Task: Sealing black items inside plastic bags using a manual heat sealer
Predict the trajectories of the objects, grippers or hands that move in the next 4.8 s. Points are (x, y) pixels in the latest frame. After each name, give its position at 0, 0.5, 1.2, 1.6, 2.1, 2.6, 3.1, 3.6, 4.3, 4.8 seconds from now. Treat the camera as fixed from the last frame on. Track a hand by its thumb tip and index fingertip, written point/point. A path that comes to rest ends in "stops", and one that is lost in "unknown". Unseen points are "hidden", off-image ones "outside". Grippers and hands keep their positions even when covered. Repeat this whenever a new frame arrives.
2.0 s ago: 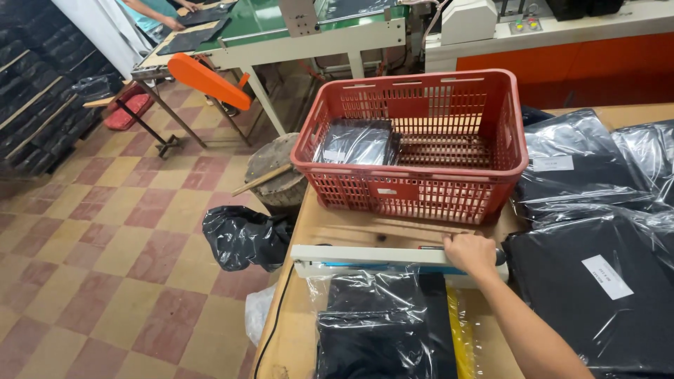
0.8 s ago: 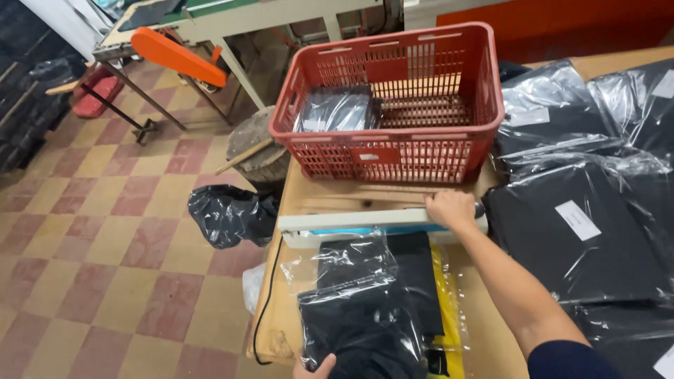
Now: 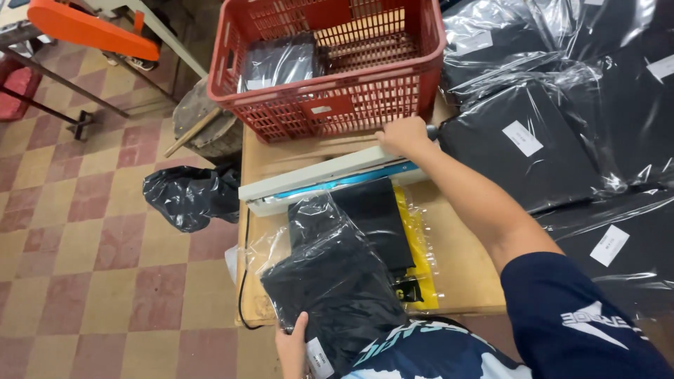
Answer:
white heat sealer lever with black grip: (337, 166) (340, 172) (340, 173) (342, 173) (340, 173) (339, 172) (338, 171) (338, 150) stops
black item in clear labelled bag: (332, 300) (331, 295) (332, 297) (333, 296) (333, 295) (334, 298) (340, 306) (351, 301) (351, 269) (353, 261)
left hand: (303, 315)/(291, 309) (304, 315)/(294, 313) (304, 311)/(294, 309) (304, 309)/(293, 308) (304, 309)/(295, 310) (306, 311)/(295, 311) (313, 320)/(303, 318) (329, 324)/(315, 319) (310, 253)/(304, 250) (297, 192)/(295, 191)
right hand: (379, 131)/(392, 136) (385, 139)/(398, 150) (386, 142)/(396, 152) (386, 143)/(397, 153) (385, 143)/(396, 152) (387, 142)/(396, 152) (385, 140)/(394, 150) (386, 172)/(391, 177) (375, 185)/(375, 186) (384, 159)/(382, 161)

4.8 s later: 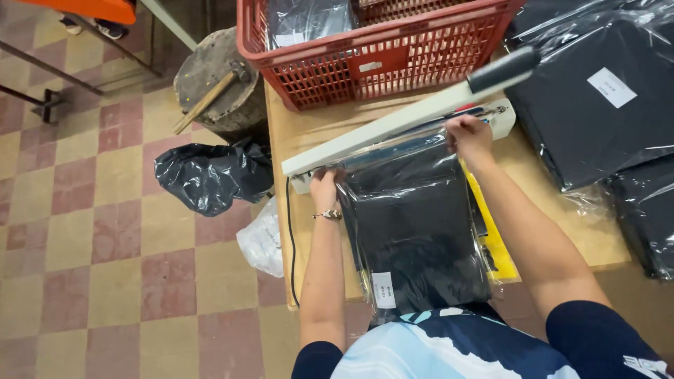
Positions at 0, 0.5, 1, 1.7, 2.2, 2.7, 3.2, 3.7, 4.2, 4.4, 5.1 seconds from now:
black item in clear labelled bag: (417, 238) (418, 243) (417, 231) (415, 216) (413, 221) (410, 223) (410, 223) (410, 223) (400, 227) stops
black item in yellow-edged bag: (484, 221) (484, 221) (484, 221) (484, 221) (484, 221) (484, 221) (484, 221) (484, 221) (459, 198) (457, 200) (463, 216)
left hand: (339, 167)/(336, 166) (328, 167)/(317, 171) (286, 168)/(278, 171) (329, 148)/(330, 147) (323, 145)/(325, 142) (295, 216)/(277, 207) (306, 200)/(287, 185) (325, 225)/(313, 222) (345, 215)/(333, 215) (342, 215)/(336, 214) (320, 133)/(309, 129)
right hand: (447, 124)/(445, 127) (437, 132)/(443, 122) (432, 127)/(437, 129) (433, 109)/(437, 114) (423, 113)/(429, 112) (515, 136)/(513, 129) (502, 149)/(510, 122) (482, 192)/(497, 184) (460, 230)/(455, 229) (453, 225)/(457, 215) (435, 124)/(447, 131)

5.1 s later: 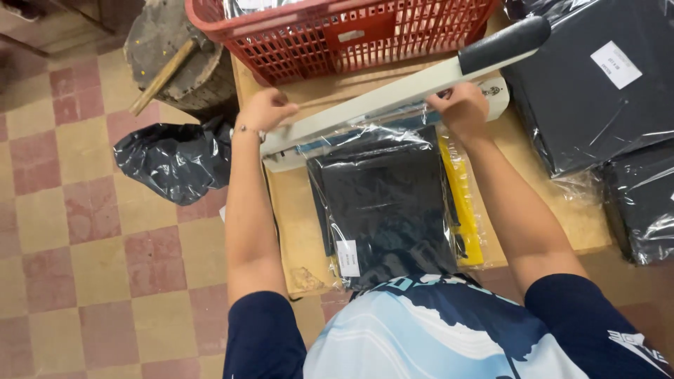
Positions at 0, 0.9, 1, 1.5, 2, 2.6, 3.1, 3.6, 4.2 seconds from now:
white heat sealer lever with black grip: (400, 92) (400, 92) (400, 92) (400, 92) (390, 110) (376, 124) stops
left hand: (300, 110)/(287, 104) (297, 118)/(300, 116) (298, 117)/(301, 116) (338, 111)/(334, 111) (336, 111)/(327, 113) (330, 113)/(324, 113) (338, 212)/(320, 209) (357, 213)/(335, 206) (348, 208)/(336, 196)
right hand: (428, 96)/(442, 104) (434, 100)/(454, 100) (434, 100)/(455, 100) (439, 101)/(463, 103) (371, 91)/(398, 90) (378, 109)/(404, 105) (378, 112)/(403, 103) (379, 114)/(407, 102) (377, 112)/(401, 98)

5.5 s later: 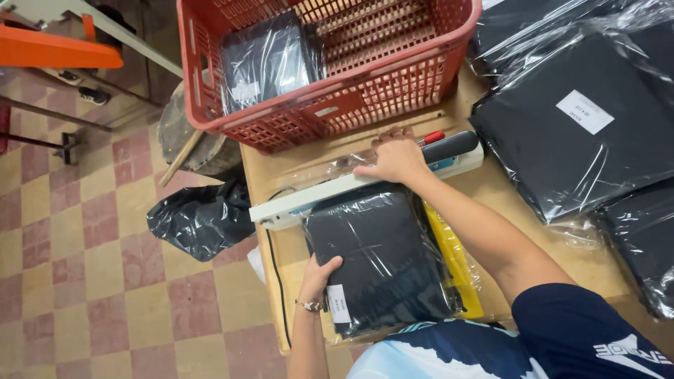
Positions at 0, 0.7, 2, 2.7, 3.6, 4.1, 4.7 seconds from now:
black item in clear labelled bag: (377, 259) (376, 258) (377, 261) (378, 263) (379, 261) (380, 267) (386, 275)
left hand: (346, 257)/(334, 245) (343, 256)/(333, 251) (345, 256)/(336, 249) (346, 258)/(338, 252) (344, 257)/(338, 255) (346, 262)/(338, 257) (318, 218)/(327, 221)
right hand: (352, 171)/(377, 149) (352, 172)/(377, 151) (353, 172)/(378, 155) (353, 174)/(377, 154) (352, 178)/(371, 155) (330, 194)/(349, 186) (406, 193)/(411, 191)

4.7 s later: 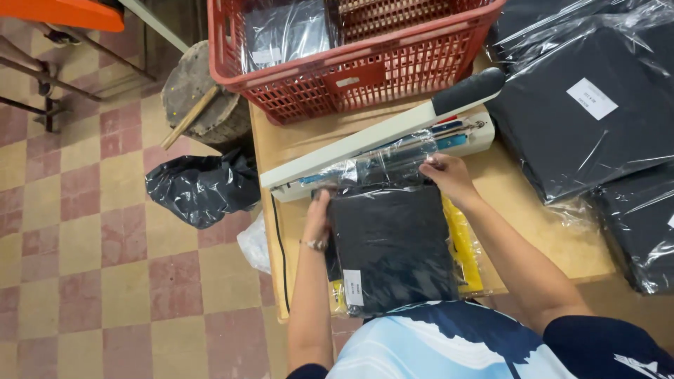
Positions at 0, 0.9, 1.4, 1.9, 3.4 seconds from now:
black item in clear labelled bag: (392, 246) (386, 254) (386, 255) (382, 257) (393, 249)
clear plastic offcut strip: hidden hidden (402, 153) (403, 158) (328, 272)
left hand: (329, 188)/(335, 193) (314, 175)/(295, 166) (412, 164)/(401, 165) (407, 161)/(401, 162) (340, 270)/(345, 269)
right hand: (419, 167)/(424, 165) (421, 160)/(416, 166) (399, 193)/(401, 184) (403, 190)/(402, 189) (418, 269)/(423, 233)

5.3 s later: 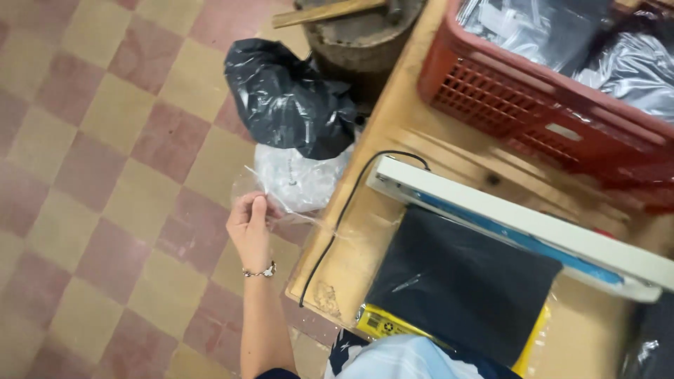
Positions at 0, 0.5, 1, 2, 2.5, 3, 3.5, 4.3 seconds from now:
black item in clear labelled bag: outside outside outside outside outside outside outside (462, 330)
clear plastic offcut strip: (276, 208) (390, 198) (634, 168) hidden hidden hidden hidden hidden
left hand: (262, 196)/(266, 193) (396, 201)/(399, 192) (637, 155)/(630, 150) outside/(653, 335) outside outside outside (442, 238)/(423, 220)

